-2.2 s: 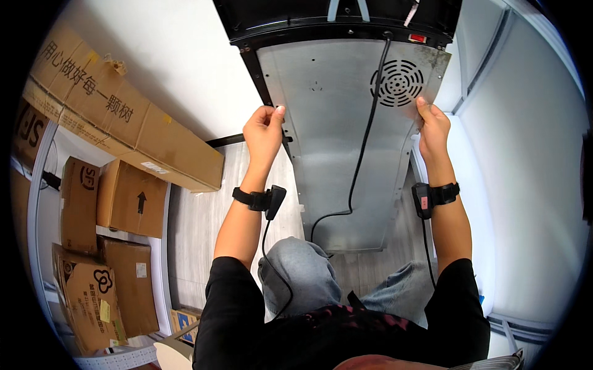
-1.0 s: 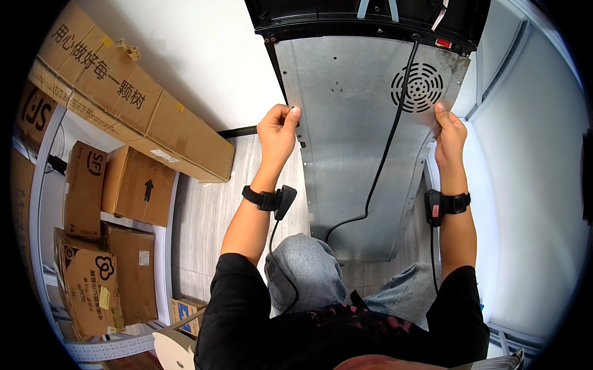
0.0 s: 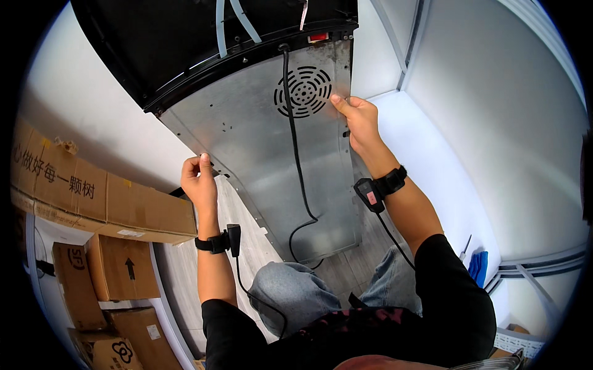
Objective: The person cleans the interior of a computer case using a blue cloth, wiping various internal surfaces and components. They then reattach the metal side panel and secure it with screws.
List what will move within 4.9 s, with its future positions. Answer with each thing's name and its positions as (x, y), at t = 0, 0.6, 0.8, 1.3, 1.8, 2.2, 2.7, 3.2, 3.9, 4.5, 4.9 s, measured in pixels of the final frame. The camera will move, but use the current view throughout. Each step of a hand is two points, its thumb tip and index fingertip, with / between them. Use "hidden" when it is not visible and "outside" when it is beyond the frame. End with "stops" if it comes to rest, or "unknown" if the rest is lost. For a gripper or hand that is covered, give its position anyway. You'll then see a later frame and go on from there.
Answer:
gray metal panel with round vent: (285, 155) (284, 154) (286, 155) (283, 156) (286, 152) (288, 149) (287, 149) (291, 146) stops
left hand: (204, 154)/(206, 163) (209, 153)/(203, 167) (224, 145)/(188, 136) (263, 111)/(235, 52) (261, 103)/(230, 52) (261, 102)/(231, 52) (259, 103)/(228, 53) (260, 104)/(224, 53) (260, 100)/(227, 53) stops
right hand: (333, 94)/(347, 113) (336, 96)/(337, 98) (338, 96)/(339, 98) (334, 96)/(337, 100) (337, 99)/(342, 99) (352, 101)/(355, 99) (334, 53)/(344, 43) (335, 52)/(337, 46) (341, 53)/(342, 47) (348, 80)/(351, 77) (344, 73)/(349, 72)

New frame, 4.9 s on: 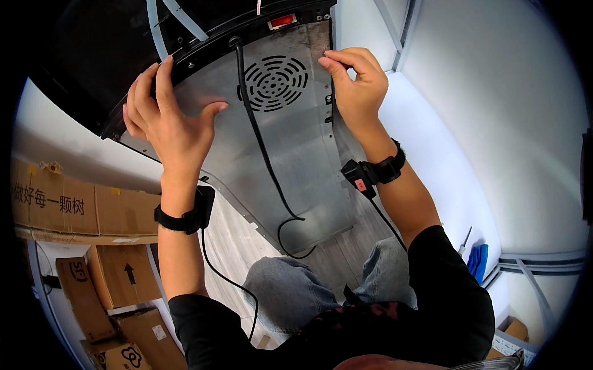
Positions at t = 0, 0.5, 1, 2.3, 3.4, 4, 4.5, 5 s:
right hand: (325, 57)/(330, 55) (322, 53)/(333, 58) (318, 53)/(331, 60) (320, 55)/(330, 60) (315, 66)/(333, 69) (315, 72)/(328, 80) (314, 74)/(325, 82) (312, 77)/(320, 83)

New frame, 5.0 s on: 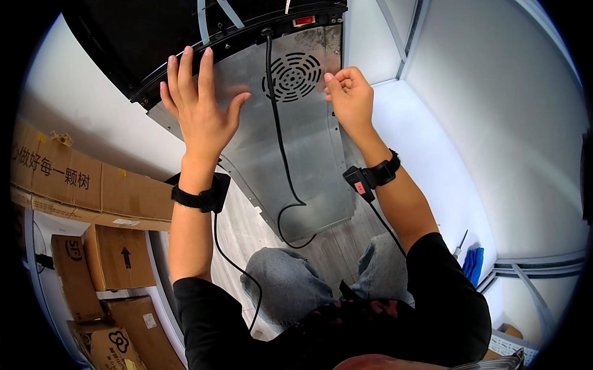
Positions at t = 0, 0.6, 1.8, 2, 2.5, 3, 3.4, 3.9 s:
gray-handled screwdriver: (458, 251) (458, 251) (447, 254) (453, 248) (471, 148) (414, 159) (412, 143) (410, 136)
left hand: (247, 90)/(213, 48) (265, 109)/(264, 95) (454, 235)/(450, 235) (454, 226)/(450, 226) (453, 106)/(453, 111) (394, 109)/(401, 113) (393, 84)/(392, 83) (394, 80)/(393, 76)
right hand: (326, 75)/(333, 81) (346, 74)/(350, 82) (445, 257)/(447, 264) (452, 251)/(450, 256) (472, 158)/(462, 155) (423, 195)/(426, 176) (417, 181)/(420, 171) (418, 174)/(418, 166)

